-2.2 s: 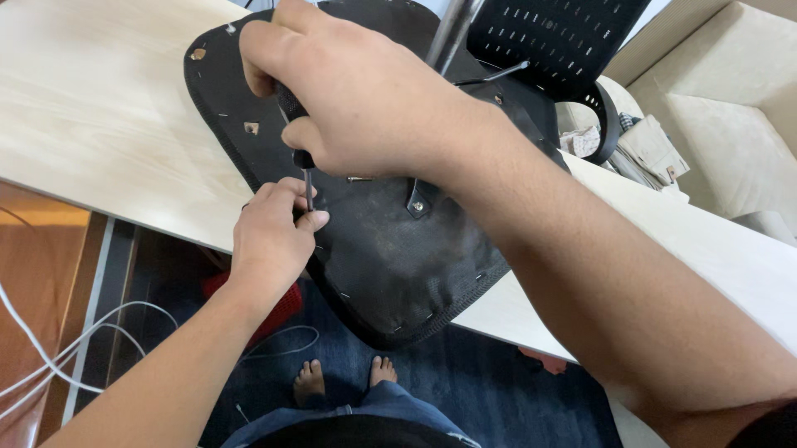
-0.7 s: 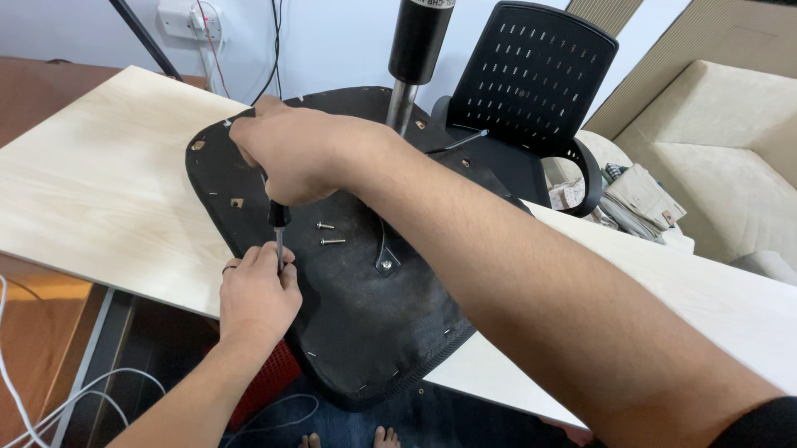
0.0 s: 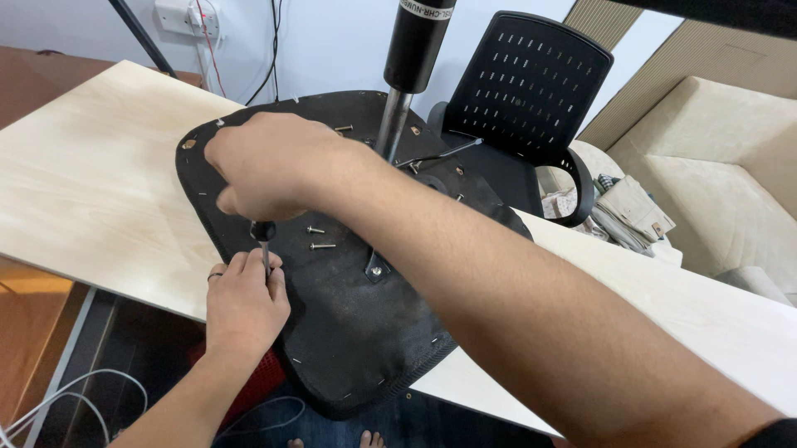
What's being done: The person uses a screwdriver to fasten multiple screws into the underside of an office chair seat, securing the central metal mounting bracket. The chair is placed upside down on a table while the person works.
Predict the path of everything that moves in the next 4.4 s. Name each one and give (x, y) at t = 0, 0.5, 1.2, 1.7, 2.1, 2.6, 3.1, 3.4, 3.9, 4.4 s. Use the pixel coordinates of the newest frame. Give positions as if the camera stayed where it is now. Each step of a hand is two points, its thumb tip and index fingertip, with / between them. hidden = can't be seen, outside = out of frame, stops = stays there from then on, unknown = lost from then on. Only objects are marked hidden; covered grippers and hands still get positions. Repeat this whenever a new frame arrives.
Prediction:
black-handled screwdriver: (263, 229) (259, 222) (255, 210) (256, 208) (256, 209) (260, 204) (262, 206) (264, 207) (269, 202) (284, 197)
left hand: (278, 273)/(271, 265) (280, 272)/(273, 264) (275, 280)/(272, 269) (263, 247)/(260, 229) (260, 228)/(255, 204) (220, 48)/outside (285, 109)/outside (257, 222)/(246, 181) (274, 247)/(272, 249) (277, 252)/(278, 254)
right hand: (236, 204)/(250, 180) (231, 191)/(230, 156) (212, 174)/(230, 145) (234, 165)/(248, 145) (236, 180)/(258, 163) (234, 166)/(248, 147) (241, 171)/(209, 143) (248, 187)/(244, 149) (265, 178)/(263, 143) (275, 174)/(276, 138)

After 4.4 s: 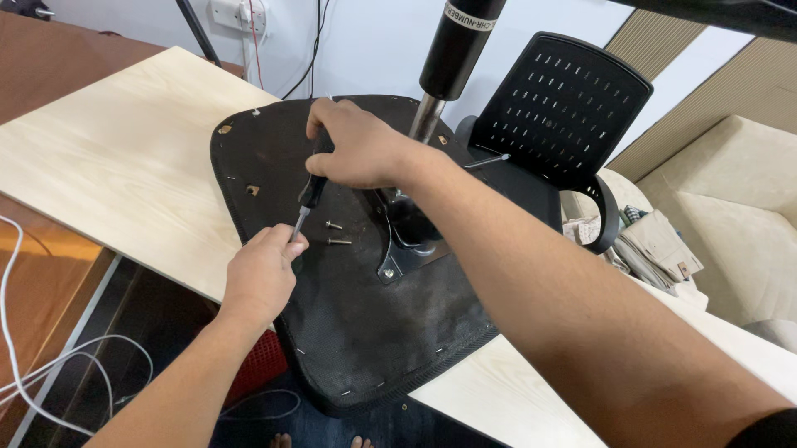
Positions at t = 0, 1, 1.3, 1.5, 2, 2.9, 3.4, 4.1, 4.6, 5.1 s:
black-handled screwdriver: (313, 190) (287, 227) (291, 199) (295, 197) (296, 196) (294, 199) (289, 215) (280, 225) (288, 220) (293, 218)
left hand: (299, 244)/(299, 245) (293, 253)/(298, 251) (291, 252)/(296, 249) (290, 251)/(296, 248) (291, 251)/(296, 247) (290, 257)/(298, 245) (300, 259)/(300, 239) (292, 261)/(298, 249) stops
right hand: (308, 167)/(313, 133) (269, 183)/(274, 149) (270, 170)/(292, 155) (284, 174)/(293, 146) (292, 175)/(295, 144) (287, 178)/(297, 153) (274, 192)/(277, 148) (275, 197)/(270, 179) (271, 192)/(282, 165) (309, 201)/(288, 175)

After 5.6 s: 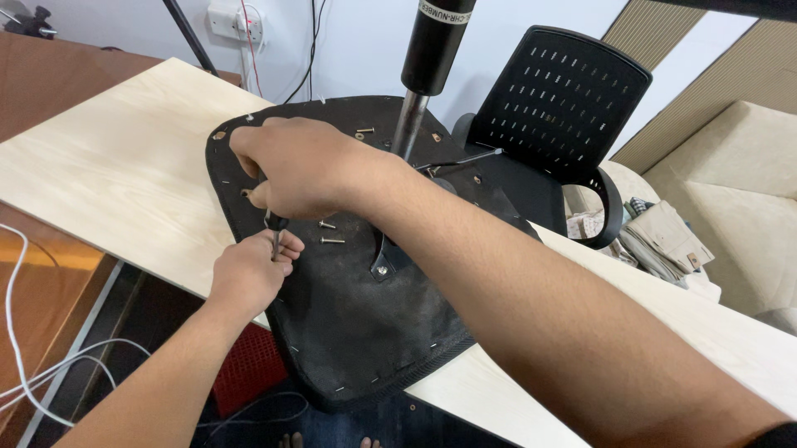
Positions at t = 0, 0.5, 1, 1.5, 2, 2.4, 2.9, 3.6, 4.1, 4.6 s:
black-handled screwdriver: (275, 220) (279, 214) (280, 215) (270, 217) (266, 209) (265, 201) (279, 212) (267, 198) (269, 184) (278, 187)
left hand: (286, 265)/(296, 255) (290, 266)/(298, 253) (306, 235)/(262, 218) (296, 212)/(275, 201) (297, 202)/(279, 191) (299, 210)/(275, 206) (303, 227)/(282, 213) (296, 211)/(271, 207) (288, 198)/(279, 185) (296, 204)/(292, 191)
right hand: (257, 201)/(268, 176) (258, 194)/(275, 168) (311, 205)/(273, 158) (251, 189)/(264, 148) (242, 181)/(269, 156) (292, 212)/(265, 153) (310, 217)/(313, 201) (282, 186)/(278, 179) (258, 164)/(241, 139) (260, 158)/(240, 126)

